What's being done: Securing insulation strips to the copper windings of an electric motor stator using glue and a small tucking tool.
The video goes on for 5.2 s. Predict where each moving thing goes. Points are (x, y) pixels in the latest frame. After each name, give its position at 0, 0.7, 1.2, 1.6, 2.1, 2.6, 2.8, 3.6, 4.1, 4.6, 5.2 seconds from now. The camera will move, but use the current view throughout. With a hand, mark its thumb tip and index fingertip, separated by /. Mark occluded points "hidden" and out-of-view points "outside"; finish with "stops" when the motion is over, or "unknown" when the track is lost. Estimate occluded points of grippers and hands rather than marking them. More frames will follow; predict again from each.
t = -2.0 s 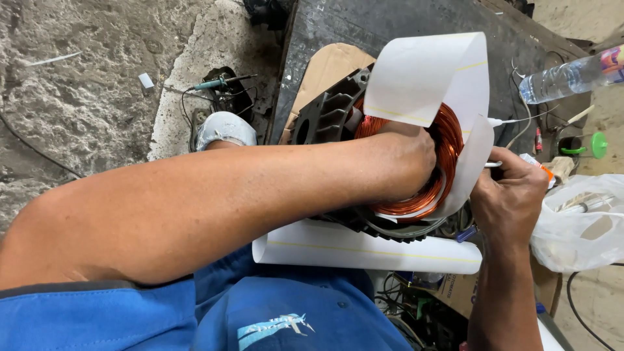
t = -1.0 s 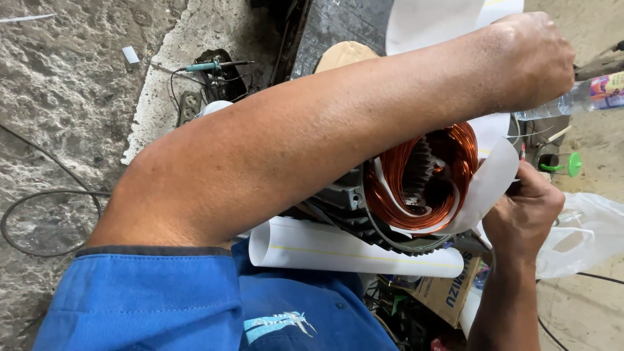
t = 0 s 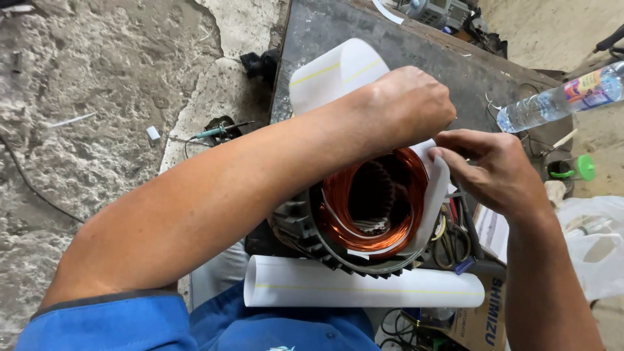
long white insulation paper strip: (424, 151) (413, 141) (402, 134) (393, 137) (390, 137) (380, 132) (368, 135) (349, 137) (376, 136) (383, 137) (369, 140)
left hand: (433, 116)/(422, 128) (364, 129)/(358, 143) (358, 135)/(358, 129) (355, 132)/(346, 140) (342, 142)/(341, 150) (323, 192)/(342, 135) (335, 230)/(347, 169) (276, 200)/(322, 126) (328, 154)/(319, 171) (334, 155)/(329, 180) (346, 155)/(335, 169)
right hand: (436, 153)/(432, 144) (423, 156)/(418, 147) (418, 150)/(417, 154) (429, 155)/(444, 171) (426, 149)/(415, 156) (421, 149)/(415, 144) (418, 151)/(412, 144) (414, 151)/(411, 146) (413, 139)/(420, 156) (420, 150)/(431, 162) (418, 149)/(413, 153)

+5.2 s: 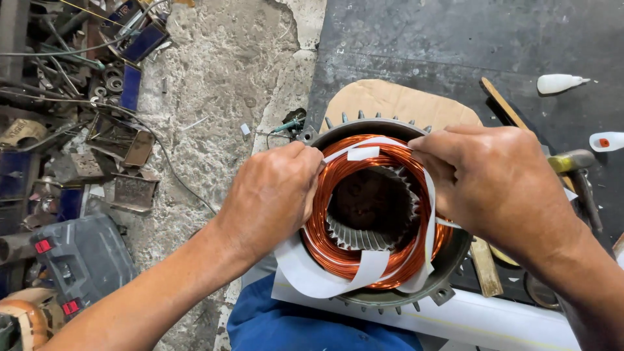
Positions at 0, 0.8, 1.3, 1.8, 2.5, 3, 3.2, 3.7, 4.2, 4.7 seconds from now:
long white insulation paper strip: (351, 147) (398, 143) (422, 150) (436, 218) (409, 150) (322, 149) (309, 153) (298, 172) (299, 163) (338, 146)
left hand: (322, 166)/(304, 184) (345, 135)/(348, 153) (372, 128)/(371, 151) (389, 140)/(380, 163) (367, 141)/(366, 154) (291, 182)/(292, 172) (283, 186)/(289, 180) (270, 244)/(284, 193) (260, 215)/(278, 187) (284, 194)/(273, 207)
right hand: (425, 155)/(419, 159) (443, 182)/(432, 163) (450, 190)/(443, 162) (441, 192)/(449, 176) (437, 207)/(433, 172) (386, 149)/(372, 129) (344, 147)/(331, 137) (323, 163)/(308, 146) outside/(276, 329) (336, 312)/(316, 282)

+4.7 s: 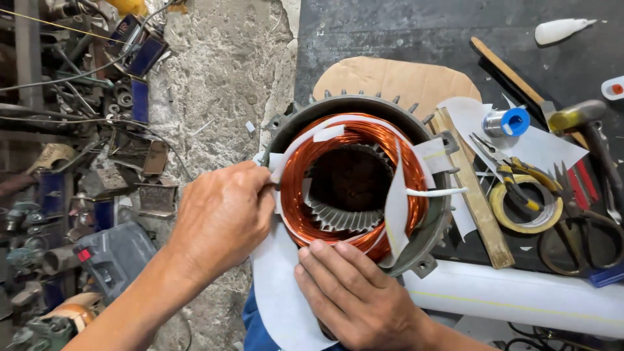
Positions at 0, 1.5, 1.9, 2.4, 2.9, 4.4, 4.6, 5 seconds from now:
long white insulation paper strip: (307, 135) (292, 150) (292, 152) (298, 147) (291, 134) hidden (287, 121) (294, 127)
flat wooden stick: (473, 190) (473, 190) (473, 190) (473, 190) (473, 190) (473, 190) (473, 190) (502, 167)
left hand: (262, 188)/(255, 202) (270, 182)/(260, 204) (268, 182)/(272, 196) (260, 189)/(290, 195) (256, 190)/(275, 179) unknown
right hand: (313, 298)/(296, 270) (343, 119)/(347, 126) (341, 122)/(347, 132) (393, 179)/(352, 169) (364, 266)/(340, 235) outside outside (470, 238)/(489, 222)

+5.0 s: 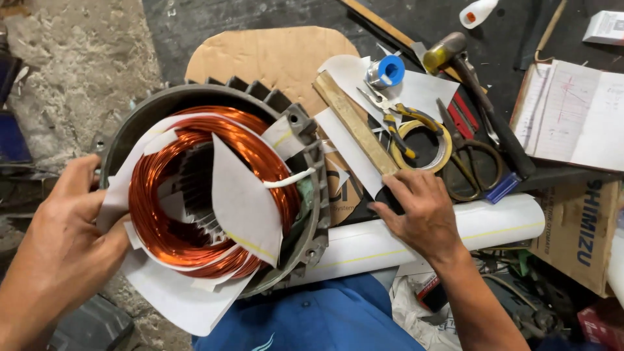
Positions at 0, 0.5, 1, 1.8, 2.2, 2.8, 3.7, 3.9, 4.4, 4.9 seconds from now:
long white insulation paper strip: (151, 135) (156, 133) (156, 128) (153, 125) (146, 123) (147, 120) (157, 121) (161, 129) (147, 152) (143, 154)
black tucking tool: hidden hidden hidden hidden hidden hidden hidden hidden (459, 104) (400, 223)
open paper notebook: (575, 114) (575, 114) (575, 114) (575, 114) (575, 114) (598, 114) (610, 117) (576, 122) hidden hidden
flat wooden stick: (358, 130) (367, 78) (300, 64) stops
rectangular white paper offcut: (349, 151) (373, 84) (338, 102) (338, 102) (338, 102) (338, 102) (338, 102) hidden hidden hidden
roll of yellowish tape: (420, 145) hidden hidden (394, 169) (401, 168) stops
yellow-handled pliers: (395, 117) (394, 112) (393, 107) (350, 130) (350, 130) (350, 130) (350, 130) (350, 130) hidden hidden
left hand: (130, 223)/(147, 215) (140, 218)/(161, 205) (147, 211)/(151, 217) (147, 215)/(152, 211) (136, 211)/(129, 197) (140, 210)/(131, 195) (146, 213)/(147, 219) (154, 213)/(175, 195) (123, 218)/(140, 234) (114, 229)/(133, 234)
right hand: (378, 197)/(390, 177) (402, 135)/(406, 143) (377, 141)/(413, 103) (398, 150)/(398, 130) (470, 123)/(489, 101) (605, 138)/outside outside (431, 135)/(438, 122) (448, 109)/(459, 111) (461, 217)/(422, 207)

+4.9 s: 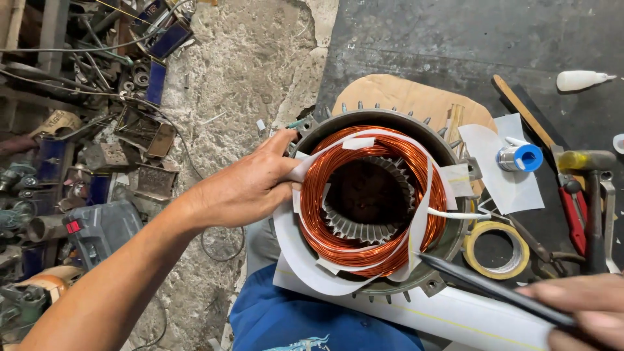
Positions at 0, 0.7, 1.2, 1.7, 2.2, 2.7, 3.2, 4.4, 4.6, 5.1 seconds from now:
long white insulation paper strip: (331, 144) (323, 153) (325, 158) (330, 157) (330, 158) (323, 158) stops
black tucking tool: (507, 295) (358, 202) (348, 201) (341, 208) (369, 220) (387, 200) (411, 200) (361, 199) (358, 197) (351, 196)
left hand: (283, 189)/(294, 198) (291, 188)/(284, 206) (287, 187)/(289, 204) (295, 180)/(285, 193) (300, 189)/(286, 196) (363, 250)/(336, 245) (411, 307)/(337, 210) (407, 297)/(349, 220) (405, 297)/(348, 220) (362, 258)/(342, 230)
right hand: (584, 317)/(538, 290) (370, 222)/(366, 213) (369, 226)/(356, 215) (357, 240)/(346, 214) (353, 214)/(348, 202) (383, 203)/(380, 197) (394, 200)/(391, 190) (386, 217)/(370, 205) (386, 217)/(370, 201) (370, 226)/(361, 198)

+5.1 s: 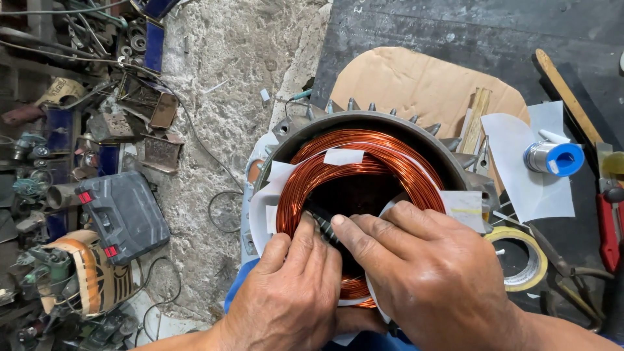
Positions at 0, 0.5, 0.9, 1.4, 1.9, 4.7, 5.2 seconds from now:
long white insulation paper strip: (293, 169) (293, 169) (293, 169) (293, 169) (293, 164) (299, 157) (301, 159)
black tucking tool: (327, 216) (323, 214) (322, 217) (312, 219) (308, 215) hidden (609, 223)
left hand: (341, 281)/(324, 243) (366, 296)/(331, 231) (389, 317)/(336, 228) (335, 306)/(334, 278) (264, 194)/(273, 185) (248, 196)/(240, 190) (255, 222)/(252, 211)
right hand: (346, 257)/(340, 218) (339, 262)/(331, 219) (340, 273)/(333, 225) (345, 262)/(325, 221) (344, 253)/(317, 222) unknown

